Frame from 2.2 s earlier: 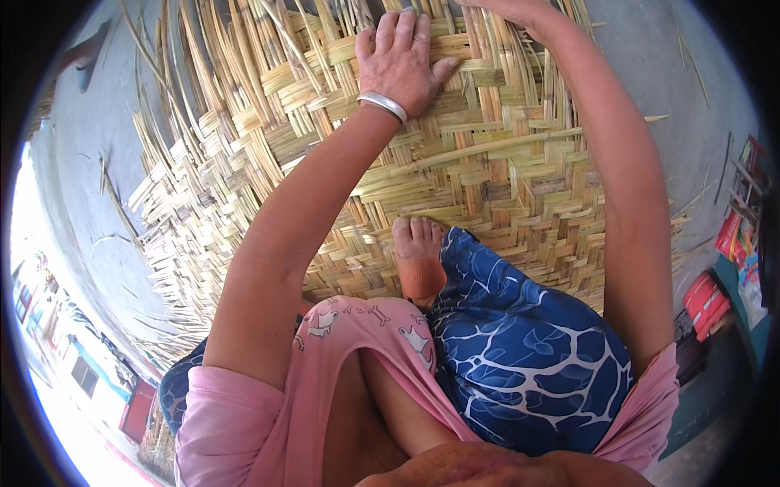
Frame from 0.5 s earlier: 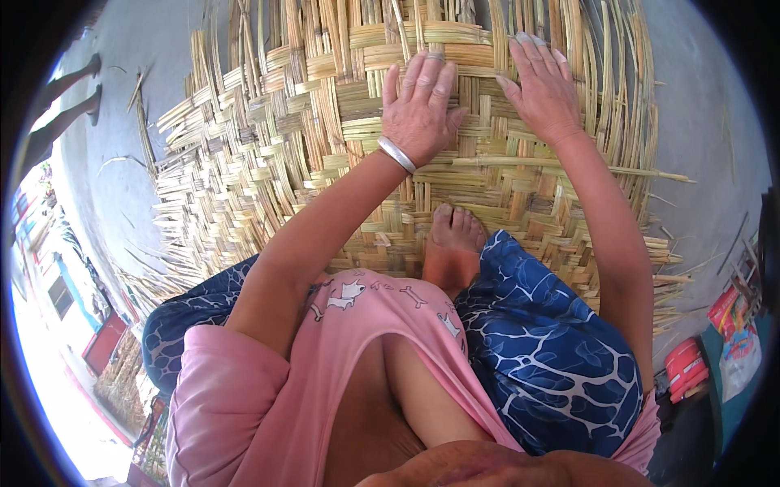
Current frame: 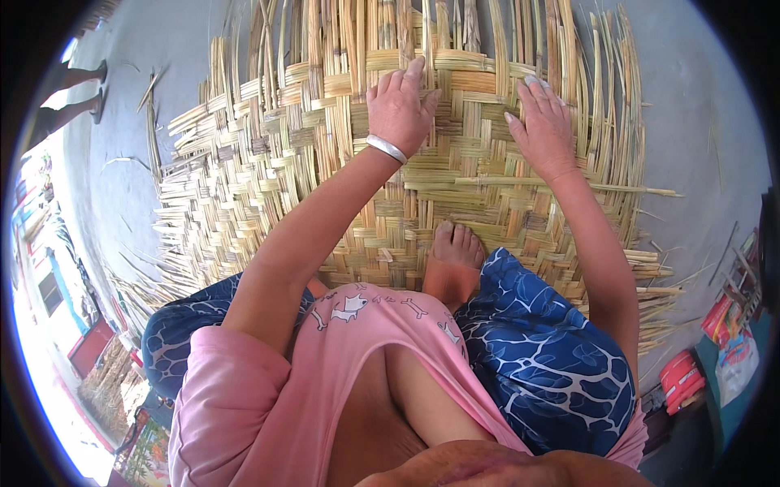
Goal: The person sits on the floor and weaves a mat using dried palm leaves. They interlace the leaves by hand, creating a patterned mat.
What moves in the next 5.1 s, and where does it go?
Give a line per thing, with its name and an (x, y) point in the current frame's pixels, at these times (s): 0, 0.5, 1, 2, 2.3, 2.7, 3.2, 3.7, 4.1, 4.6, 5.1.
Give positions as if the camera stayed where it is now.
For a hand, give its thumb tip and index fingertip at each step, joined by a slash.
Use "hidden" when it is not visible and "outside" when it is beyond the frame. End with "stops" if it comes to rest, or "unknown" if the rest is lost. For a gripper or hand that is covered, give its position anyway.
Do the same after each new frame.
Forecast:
short pale green leaf strip: (561, 184) (561, 184) (561, 184) (556, 180) (556, 130) (542, 106) (519, 109) (534, 90) (506, 99) (518, 88) (511, 72)
left hand: (436, 97)/(417, 63) (426, 60)/(418, 49) (428, 67)/(422, 65) (472, 107)/(462, 87) (465, 163)/(464, 174) (465, 176)/(465, 186) (461, 174)/(462, 180) (475, 174)/(490, 177) (474, 177)/(459, 166) (470, 201)/(463, 199) (457, 191)/(456, 187)

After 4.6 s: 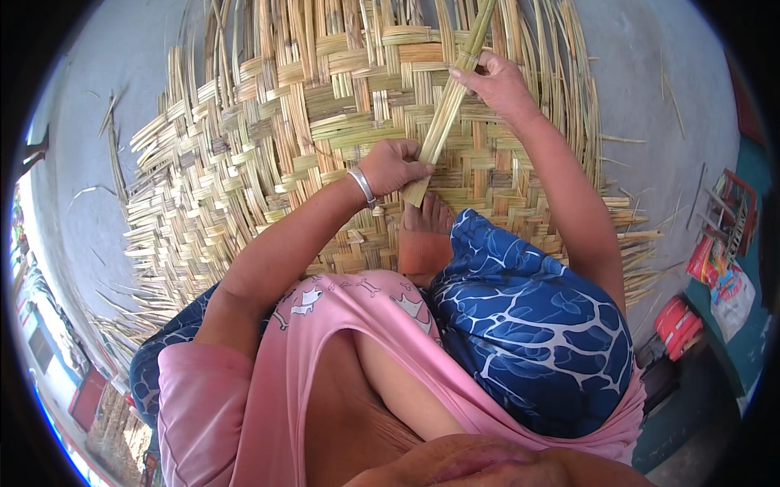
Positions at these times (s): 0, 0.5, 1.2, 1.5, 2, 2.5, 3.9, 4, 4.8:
short pale green leaf strip: (469, 55) (460, 40) (433, 56) (429, 40) (389, 42) (389, 45) hidden hidden hidden
left hand: (434, 170)/(426, 170) (419, 161)/(417, 158) (415, 129)/(412, 136) (402, 110)/(394, 99) (377, 73)/(374, 63) (375, 71)/(371, 65) (388, 2)/(378, 6) (388, 3)/(377, 7) (392, 17)/(378, 22)
right hand: (450, 73)/(456, 72) (443, 58)/(443, 61) (405, 118)/(415, 116) (403, 94)/(414, 94) (393, 36)/(394, 33) (393, 38)/(395, 36) (390, 38)/(399, 36) (389, 39)/(399, 37) (391, 40)/(393, 42)

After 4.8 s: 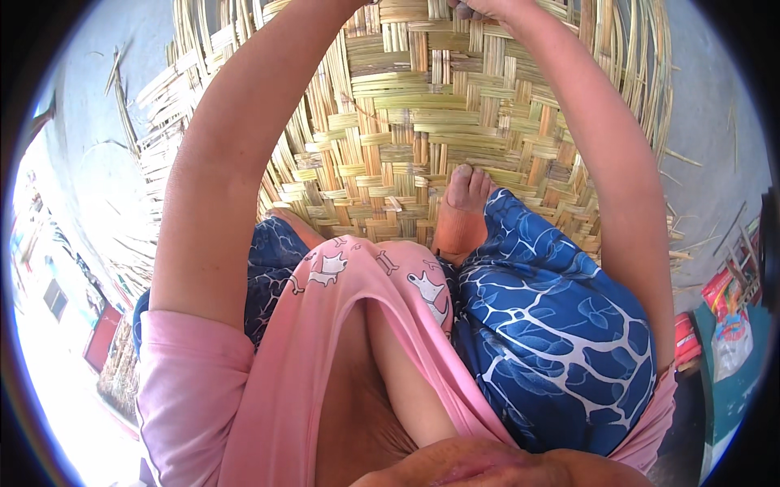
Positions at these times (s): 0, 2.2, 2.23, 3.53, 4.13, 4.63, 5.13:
left hand: outside (254, 183)/(253, 174) (261, 189)/(260, 182) (296, 276)/(294, 277) (270, 300)/(272, 299) (292, 322)/(296, 325) (297, 328)/(303, 331)
right hand: outside (478, 26)/(465, 2) (481, 28)/(468, 4) (512, 33)/(497, 13) (359, 171)/(340, 157) (314, 169)/(310, 147) (320, 169)/(316, 144)

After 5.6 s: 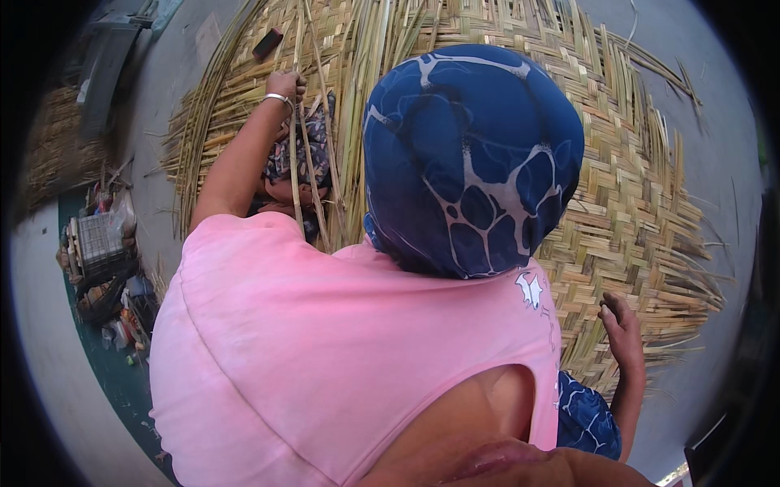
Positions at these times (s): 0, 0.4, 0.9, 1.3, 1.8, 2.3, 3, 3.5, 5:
long olive-tan leaf strip: (294, 95) outside (700, 262) (670, 223) (650, 177) (638, 262) (649, 326) (665, 364) (646, 335)
left hand: (291, 65)/(292, 62) (546, 211)/(556, 199) (585, 203)/(585, 197) (656, 158)/(652, 164) (639, 67)/(638, 72) (645, 271)/(651, 264) (631, 329)/(632, 323) (637, 370)/(633, 362) (640, 311)/(643, 299)
right hand: (603, 310)/(604, 296) (603, 310)/(605, 297) (663, 287)/(657, 267) (673, 363)/(671, 344) (597, 430)/(593, 420) (614, 372)/(613, 360) (625, 373)/(625, 369) (638, 405)/(640, 399) (618, 394)/(615, 393)

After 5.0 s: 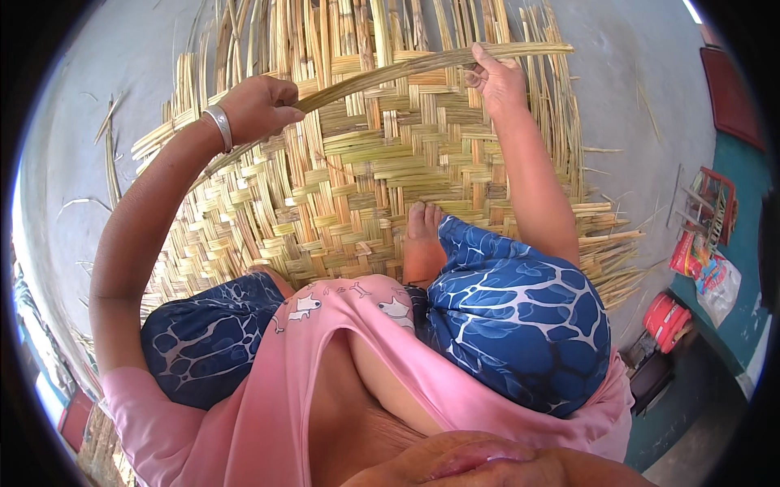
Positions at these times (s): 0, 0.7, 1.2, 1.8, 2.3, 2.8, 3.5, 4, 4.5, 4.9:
long olive-tan leaf strip: (319, 100) (245, 66) (281, 50) (286, 28) (281, 21) (266, 30) (282, 22) outside outside (261, 45)
left hand: (301, 115)/(287, 117) (238, 65)/(240, 62) (287, 25)/(282, 20) (285, 13)/(279, 13) outside outside outside (290, 5)/outside (267, 18)/(269, 20) (240, 61)/(237, 65)
right hand: (473, 47)/(475, 49) (471, 18)/(460, 21) (384, 4)/outside outside/(374, 1) outside outside outside outside outside (401, 14)/(393, 5)

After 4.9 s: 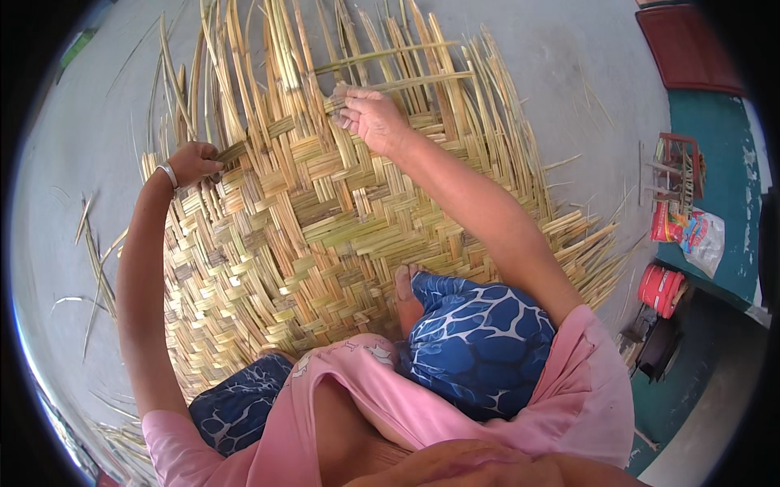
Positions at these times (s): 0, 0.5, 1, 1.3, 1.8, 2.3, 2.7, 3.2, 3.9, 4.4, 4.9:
long olive-tan leaf strip: (234, 151) (236, 157) (220, 167) (231, 162) (255, 149) (263, 154) (256, 152) (257, 149) (256, 157) (266, 153) (308, 131)
left hand: (219, 166)/(217, 169) (227, 169)/(223, 172) (204, 184)/(203, 182) (211, 176)/(205, 180) (248, 146)/(235, 155) (253, 155)/(238, 163) (249, 151)/(236, 158) (253, 149)/(243, 148) (253, 158)/(238, 162) (289, 153)/(294, 133) (357, 120)/(346, 119)
right hand: (344, 99)/(336, 92) (364, 104)/(355, 102) (346, 99)/(356, 93) (343, 104)/(354, 103) (339, 105)/(358, 105) (345, 117)/(362, 117) (345, 108)/(359, 111) (340, 112)/(363, 107) (344, 123)/(365, 112) (352, 114)/(369, 109) (402, 100)/(404, 90)

